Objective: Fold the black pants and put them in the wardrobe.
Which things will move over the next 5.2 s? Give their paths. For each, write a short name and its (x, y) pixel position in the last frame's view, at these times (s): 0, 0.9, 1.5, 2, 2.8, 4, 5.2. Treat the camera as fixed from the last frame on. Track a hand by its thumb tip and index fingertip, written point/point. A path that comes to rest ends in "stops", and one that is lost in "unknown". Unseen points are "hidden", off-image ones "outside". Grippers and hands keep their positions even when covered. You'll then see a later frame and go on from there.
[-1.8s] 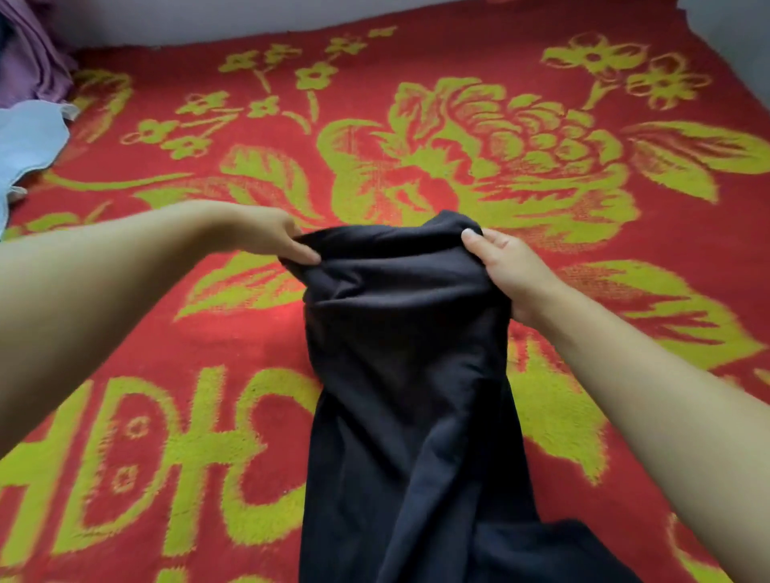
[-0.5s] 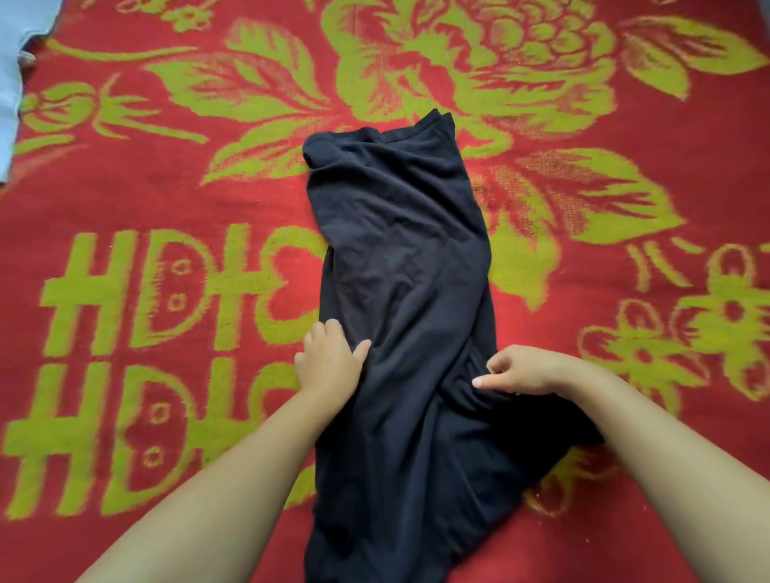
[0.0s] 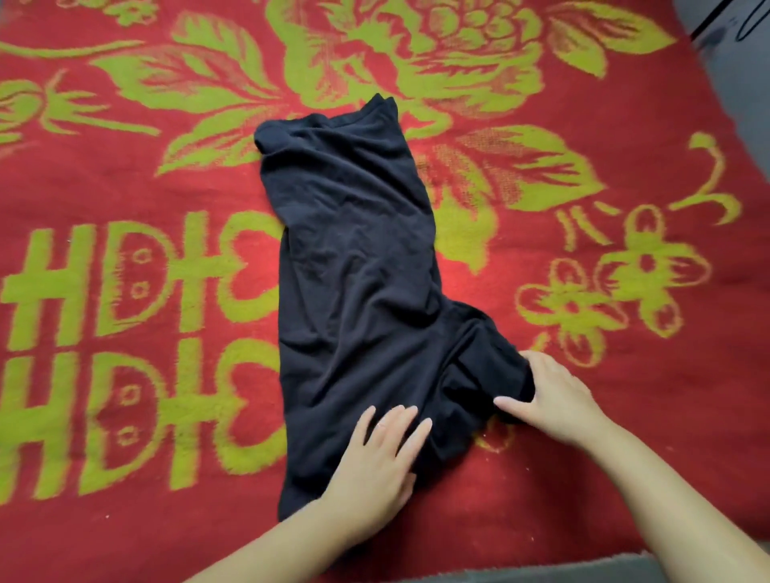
black garment: (367, 325) (375, 309) (400, 315) (402, 350) (424, 340) (379, 305) (374, 311)
left hand: (406, 500)/(418, 430) (508, 407)/(504, 382) (432, 390)/(442, 387) (543, 341)/(478, 336) (530, 372)/(520, 351) (344, 393)/(332, 365) (356, 554)/(363, 578)
right hand: (501, 397)/(516, 363) (522, 395)/(544, 379) (510, 508)/(512, 499) (537, 404)/(538, 405) (591, 410)/(589, 418) (412, 431)/(404, 385) (485, 539)/(464, 532)

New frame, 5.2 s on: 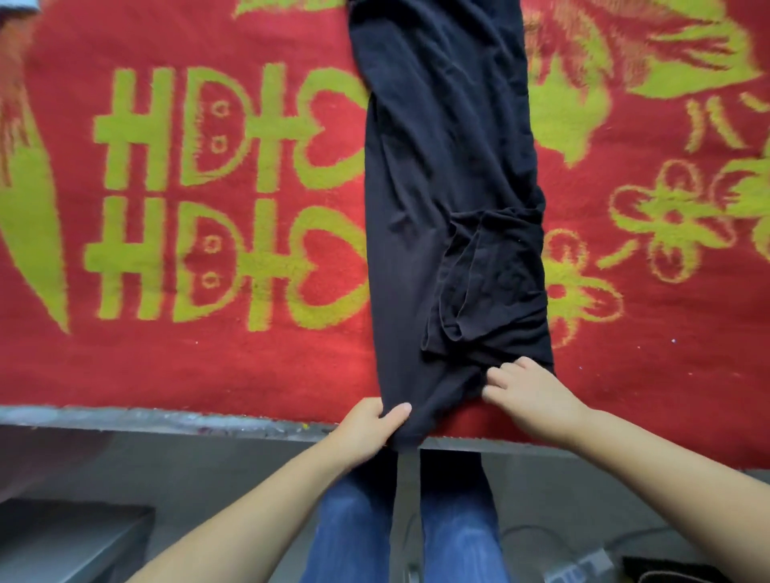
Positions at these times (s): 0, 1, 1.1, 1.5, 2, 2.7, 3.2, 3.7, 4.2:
black garment: (451, 192) (453, 172) (454, 157) (446, 134) (448, 131) (446, 169) (448, 176) (448, 170) (452, 152)
left hand: (406, 406)/(411, 424) (414, 326)/(439, 322) (409, 259)/(420, 259) (378, 212)/(355, 193) (393, 274)/(428, 216) (373, 158)/(370, 139) (413, 301)/(418, 230) (361, 270)/(408, 221) (351, 127)/(360, 132)
right hand: (525, 417)/(507, 407) (522, 315)/(485, 306) (519, 251)/(505, 240) (495, 216)/(501, 169) (507, 265)/(467, 217) (522, 162)/(512, 142) (488, 312)/(462, 233) (521, 266)/(479, 219) (536, 89)/(508, 91)

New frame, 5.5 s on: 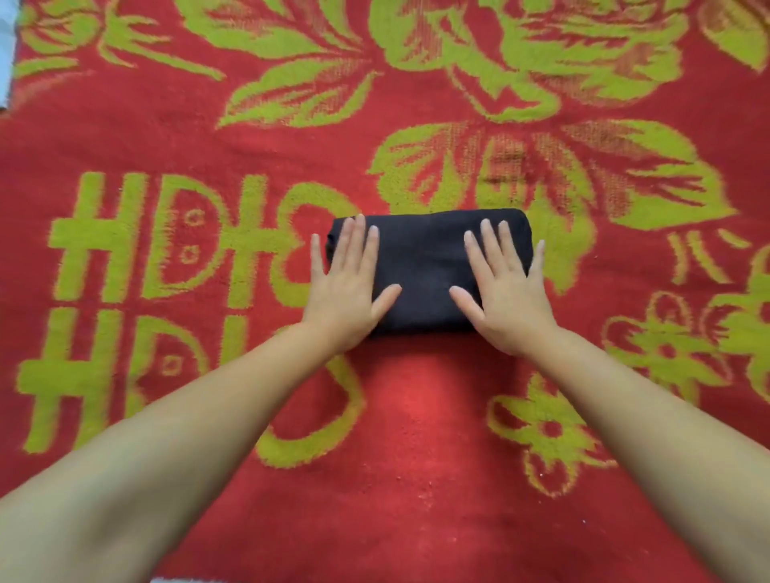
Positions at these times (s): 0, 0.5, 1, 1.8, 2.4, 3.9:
black garment: (427, 270) (434, 253) (265, 165) hidden hidden outside
left hand: (396, 284)/(367, 227) (382, 280)/(418, 224) (94, 228)/outside unknown
right hand: (455, 285)/(472, 231) (475, 268)/(443, 219) (373, 200)/(250, 8) unknown

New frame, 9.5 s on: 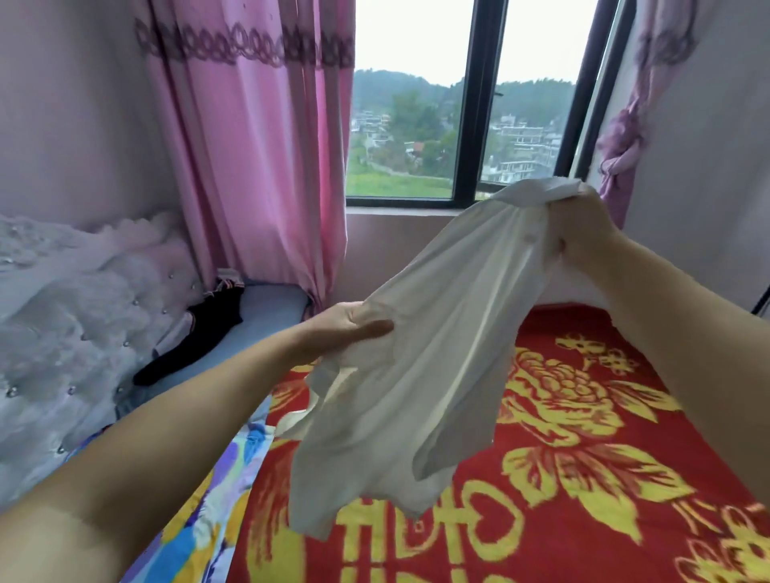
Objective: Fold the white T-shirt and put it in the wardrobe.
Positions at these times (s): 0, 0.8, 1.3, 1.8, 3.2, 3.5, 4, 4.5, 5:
white sleeveless T-shirt: (421, 361) (411, 438) (478, 404) (469, 344) (458, 445) (473, 425) (397, 451) (427, 434) (397, 442)
left hand: (394, 331)/(388, 336) (469, 298)/(457, 305) (424, 336)/(437, 333) (371, 269)/(370, 277) (395, 334)/(375, 326) (375, 266)/(364, 286) (320, 263)/(338, 271) (319, 247)/(295, 275) (415, 252)/(430, 265)
right hand: (544, 206)/(530, 198) (438, 322)/(429, 308) (456, 238)/(456, 268) (567, 228)/(559, 251) (435, 252)/(430, 258) (524, 303)/(530, 301) (536, 318)/(515, 317) (519, 240)/(511, 267) (393, 240)/(395, 278)

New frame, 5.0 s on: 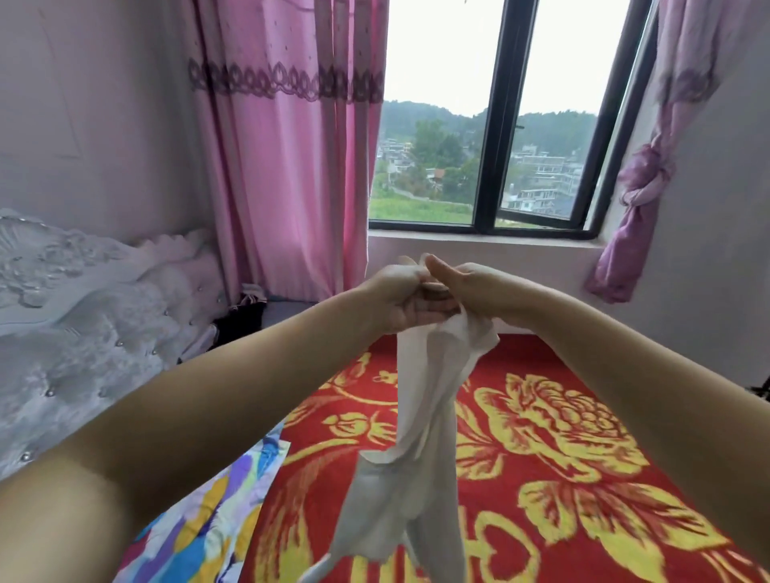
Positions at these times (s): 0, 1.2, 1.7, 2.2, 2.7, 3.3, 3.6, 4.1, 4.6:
white sleeveless T-shirt: (415, 457) (423, 444) (441, 280) (415, 527) (414, 576) (413, 563) (412, 556) (418, 556) (421, 558)
left hand: (437, 276)/(452, 289) (411, 301)/(404, 294) (431, 238)/(414, 232) outside outside outside/(469, 578) (484, 581)/outside outside (403, 466)/(410, 456)
right hand: (418, 264)/(418, 300) (495, 305)/(485, 314) (511, 218)/(493, 223) outside outside (453, 481)/(453, 475) (438, 451)/(448, 451) (449, 453)/(462, 444) (461, 449)/(457, 452)

